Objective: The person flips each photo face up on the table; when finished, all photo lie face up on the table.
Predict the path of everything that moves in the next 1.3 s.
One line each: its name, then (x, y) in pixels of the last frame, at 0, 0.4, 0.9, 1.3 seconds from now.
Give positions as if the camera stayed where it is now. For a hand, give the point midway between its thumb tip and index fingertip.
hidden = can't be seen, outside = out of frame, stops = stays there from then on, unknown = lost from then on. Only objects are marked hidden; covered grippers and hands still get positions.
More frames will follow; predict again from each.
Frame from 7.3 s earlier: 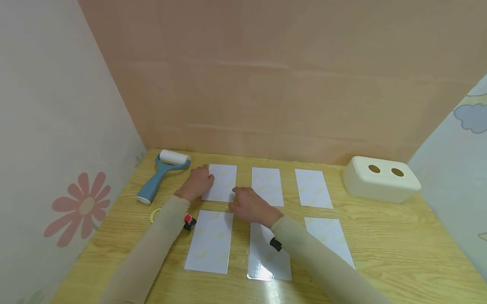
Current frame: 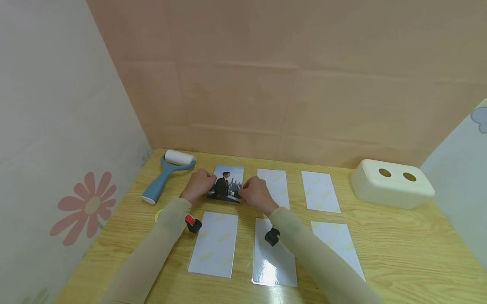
left hand: (213, 183) (213, 182) (213, 182) (225, 181)
right hand: (243, 197) (244, 198) (245, 195) (254, 182)

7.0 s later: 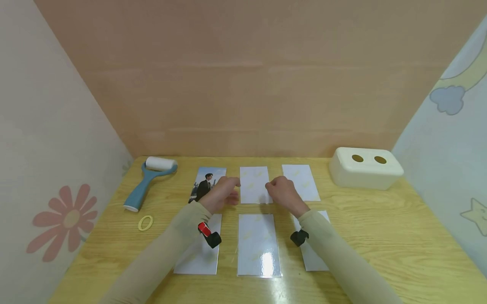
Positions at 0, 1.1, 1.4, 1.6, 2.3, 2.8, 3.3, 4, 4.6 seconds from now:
photo with orange autumn trees: (255, 185) (255, 183) (257, 181) (258, 180) (264, 175) (262, 174) (262, 170) (258, 171) (256, 180)
left hand: (239, 184) (244, 184) (249, 186) (253, 186) (264, 175) (267, 180) (260, 183) (246, 177) (241, 186)
right hand: (276, 190) (276, 190) (272, 185) (273, 184) (266, 178) (270, 174) (273, 168) (277, 174) (276, 188)

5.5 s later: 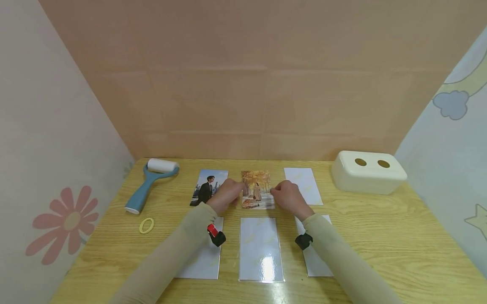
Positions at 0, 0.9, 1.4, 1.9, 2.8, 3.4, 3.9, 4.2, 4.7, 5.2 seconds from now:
left hand: (242, 192) (256, 194) (271, 189) (283, 189) (289, 193) (294, 186) (290, 185) (292, 186) stops
right hand: (279, 196) (285, 186) (299, 184) (317, 185) (332, 196) stops

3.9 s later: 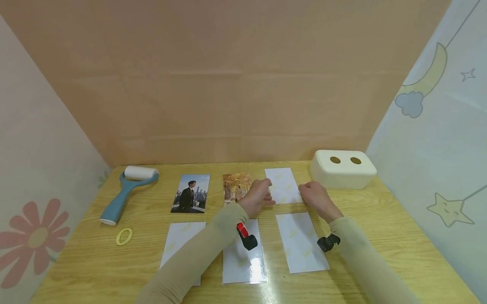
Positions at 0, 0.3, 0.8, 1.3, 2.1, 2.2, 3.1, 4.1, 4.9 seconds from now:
photo of a woman in a white dress by the sea: (283, 186) (283, 186) (283, 186) (284, 185) (285, 180) (285, 180) (292, 178) (295, 175) (286, 177)
left hand: (271, 185) (273, 186) (274, 189) (273, 189) (284, 190) (285, 189) (288, 186) (278, 186) (276, 185)
right hand: (309, 193) (309, 193) (308, 193) (309, 193) (298, 188) (296, 188) (299, 183) (316, 176) (310, 183)

